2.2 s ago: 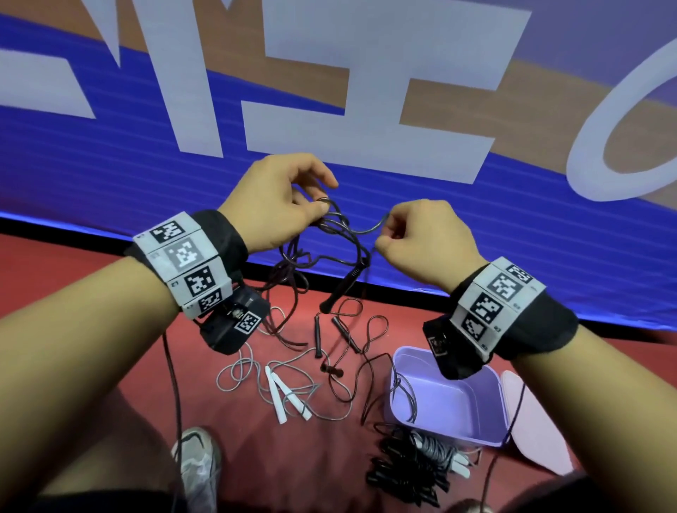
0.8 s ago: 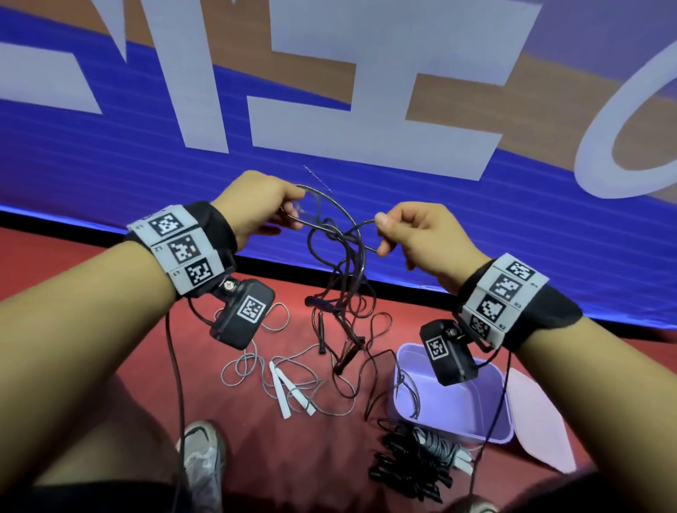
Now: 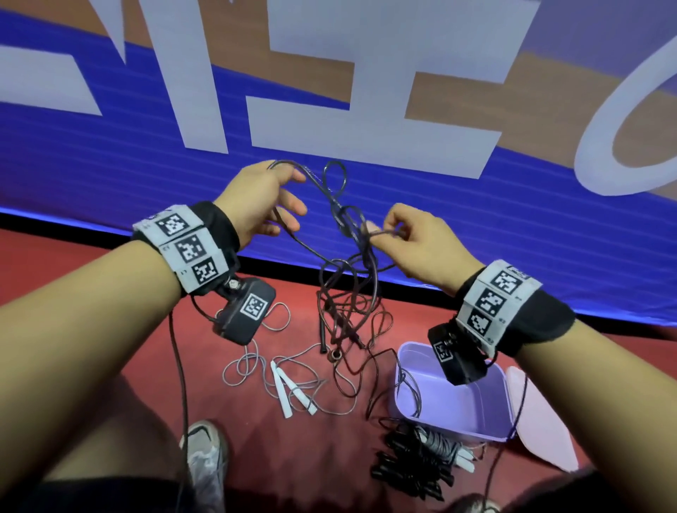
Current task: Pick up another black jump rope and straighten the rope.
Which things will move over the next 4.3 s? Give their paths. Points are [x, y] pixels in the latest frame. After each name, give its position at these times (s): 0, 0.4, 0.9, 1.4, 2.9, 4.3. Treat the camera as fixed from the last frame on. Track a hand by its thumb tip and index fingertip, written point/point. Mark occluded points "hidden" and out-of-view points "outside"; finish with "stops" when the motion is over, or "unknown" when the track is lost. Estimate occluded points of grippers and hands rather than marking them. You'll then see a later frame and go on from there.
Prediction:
black jump rope: [354, 243] [333, 261] [337, 267] [362, 236] [353, 263] [383, 281]
left hand: [289, 168]/[304, 180] [316, 180]/[323, 205] [286, 168]/[290, 197] [297, 213]/[294, 201] [354, 219]/[337, 231] [396, 250]/[374, 227]
right hand: [366, 224]/[392, 241] [336, 270]/[356, 247] [352, 240]/[356, 250] [409, 181]/[406, 192] [358, 246]/[373, 206] [381, 201]/[377, 223]

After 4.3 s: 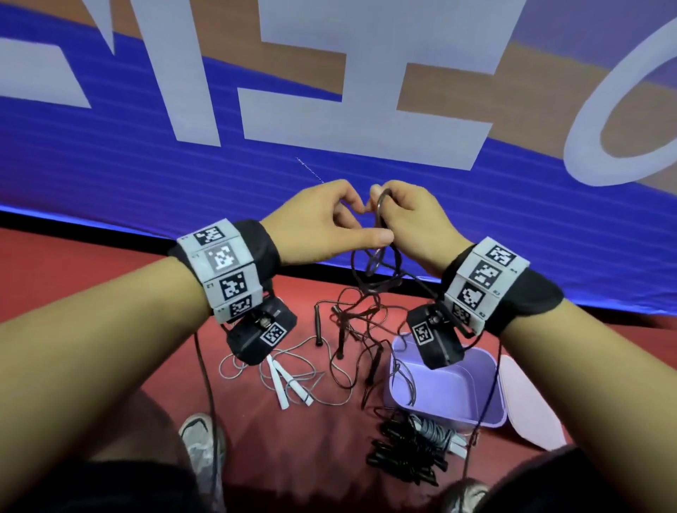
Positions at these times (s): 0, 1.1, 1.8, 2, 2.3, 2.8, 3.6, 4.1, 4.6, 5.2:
black jump rope: [376, 270] [376, 274] [368, 275] [375, 271] [374, 256] [361, 245] [394, 259] [371, 267] [372, 256] [399, 274]
left hand: [387, 238]/[367, 217] [234, 146]/[244, 148] [343, 233]/[355, 246] [348, 213]/[340, 233] [330, 183]/[327, 204] [331, 213]/[346, 206] [286, 157]/[278, 181] [314, 234]/[323, 190] [347, 230]/[338, 239] [261, 153]/[255, 172]
right hand: [373, 191]/[370, 213] [376, 258]/[384, 275] [365, 248]/[379, 262] [363, 265]/[365, 259] [364, 267]/[366, 261] [364, 245]/[363, 238] [390, 275]/[398, 274] [372, 252]/[379, 259] [364, 261]/[384, 270] [407, 286]/[414, 275]

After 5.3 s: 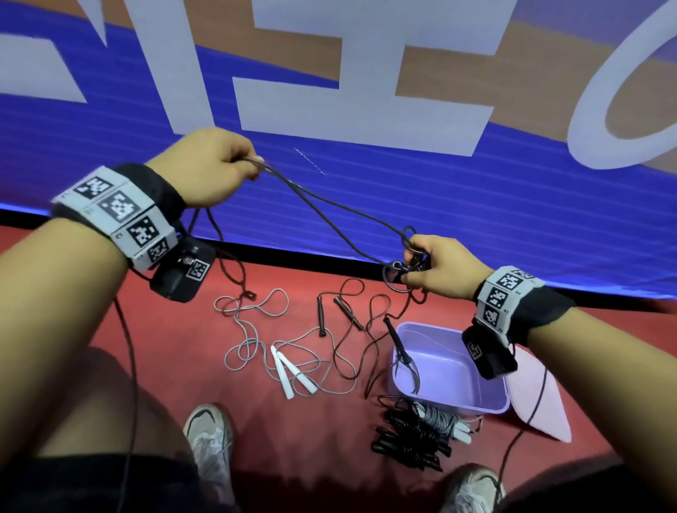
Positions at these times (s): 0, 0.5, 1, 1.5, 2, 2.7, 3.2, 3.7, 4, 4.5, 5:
black jump rope: [397, 264] [370, 255] [373, 243] [383, 224] [375, 232] [359, 237] [358, 235] [352, 243] [355, 260] [343, 227] [347, 196]
left hand: [256, 163]/[253, 178] [281, 266]/[325, 251] [358, 259]/[357, 246] [356, 205]/[353, 214] [325, 199]/[318, 207] [344, 222]/[335, 220] [338, 200]/[336, 206] [347, 247]/[353, 224] [368, 241]/[356, 234] [335, 199]/[335, 194] [332, 174]/[323, 179]
right hand: [402, 276]/[410, 264] [374, 253]/[383, 249] [376, 247]/[384, 232] [367, 243]/[391, 197] [364, 262]/[392, 215] [377, 255]/[394, 216] [379, 239]/[369, 230] [367, 248]/[372, 239] [358, 237]/[365, 241] [407, 225]/[403, 232] [362, 243]/[384, 194]

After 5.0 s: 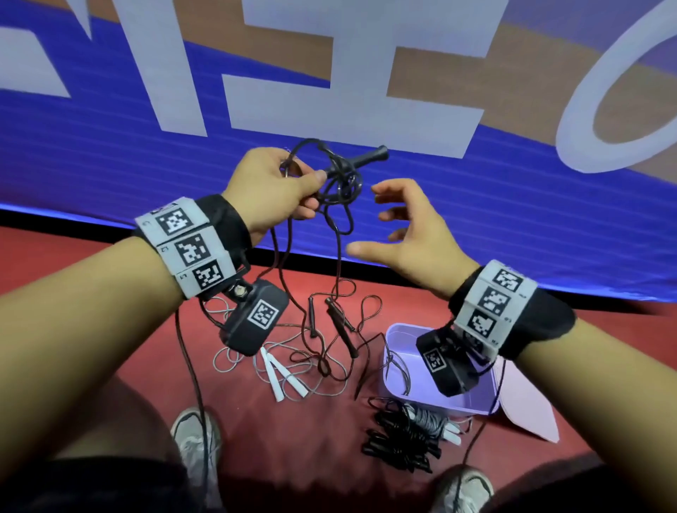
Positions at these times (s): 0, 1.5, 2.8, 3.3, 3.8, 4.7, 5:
black jump rope: [336, 196] [353, 213] [356, 211] [347, 213] [349, 212] [344, 205] [338, 207]
left hand: [322, 173]/[312, 179] [330, 210]/[346, 188] [345, 211]/[331, 206] [347, 242]/[339, 222] [345, 236]/[348, 217] [331, 217]/[313, 204] [326, 200]/[323, 200]
right hand: [351, 243]/[374, 195] [367, 208]/[369, 203] [351, 236]/[393, 204] [366, 218]/[356, 215] [352, 216]/[359, 208] [380, 213]/[377, 201] [363, 223]/[358, 216]

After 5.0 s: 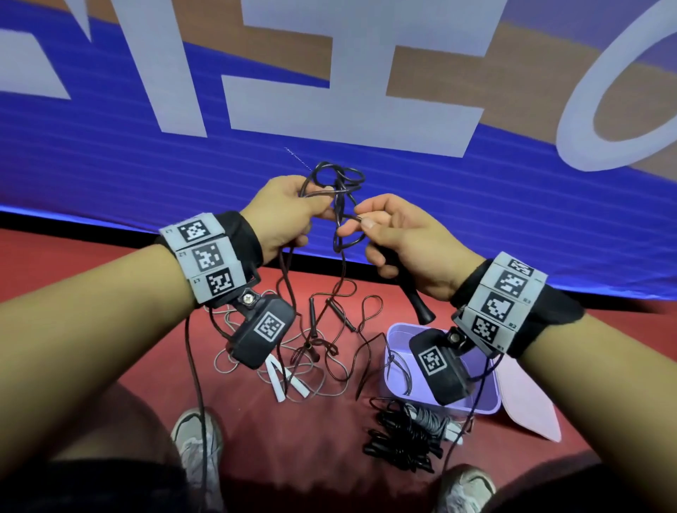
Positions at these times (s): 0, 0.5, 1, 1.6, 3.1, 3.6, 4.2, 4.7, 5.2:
black jump rope: [338, 206] [330, 215] [333, 228] [344, 214] [348, 214] [351, 213] [354, 217] [354, 219] [351, 238]
left hand: [326, 200]/[324, 200] [322, 207]/[320, 199] [329, 217]/[334, 217] [332, 199]/[338, 203] [325, 159]/[340, 191] [339, 178]/[337, 192] [341, 180]/[350, 198] [332, 204]/[356, 200] [353, 246]/[355, 221]
right hand: [363, 222]/[358, 215] [364, 246]/[366, 234] [347, 248]/[336, 235] [342, 228]/[347, 233] [365, 242]/[363, 233] [384, 233]/[384, 232] [386, 218]/[397, 179] [381, 213]/[386, 211] [362, 230]/[371, 224]

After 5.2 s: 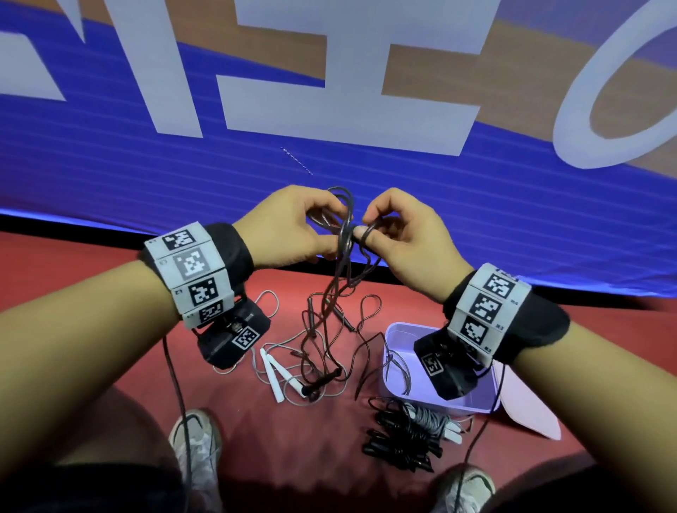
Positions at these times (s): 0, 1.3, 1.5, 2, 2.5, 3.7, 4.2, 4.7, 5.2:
black jump rope: [346, 238] [381, 242] [374, 242] [336, 226] [330, 220] [409, 279] [388, 288] [368, 287] [372, 260]
left hand: [349, 245]/[350, 221] [323, 173]/[326, 178] [355, 210]/[338, 208] [261, 158]/[262, 172] [261, 131]/[262, 141] [284, 110]/[286, 142] [278, 134]/[290, 147] [337, 192]/[332, 204] [254, 121]/[263, 132]
right hand: [357, 230]/[366, 223] [380, 226]/[381, 231] [374, 213]/[367, 221] [441, 172]/[434, 182] [434, 171]/[430, 183] [395, 214]/[421, 229] [356, 228]/[341, 227] [352, 245]/[347, 236] [362, 268]/[358, 268]

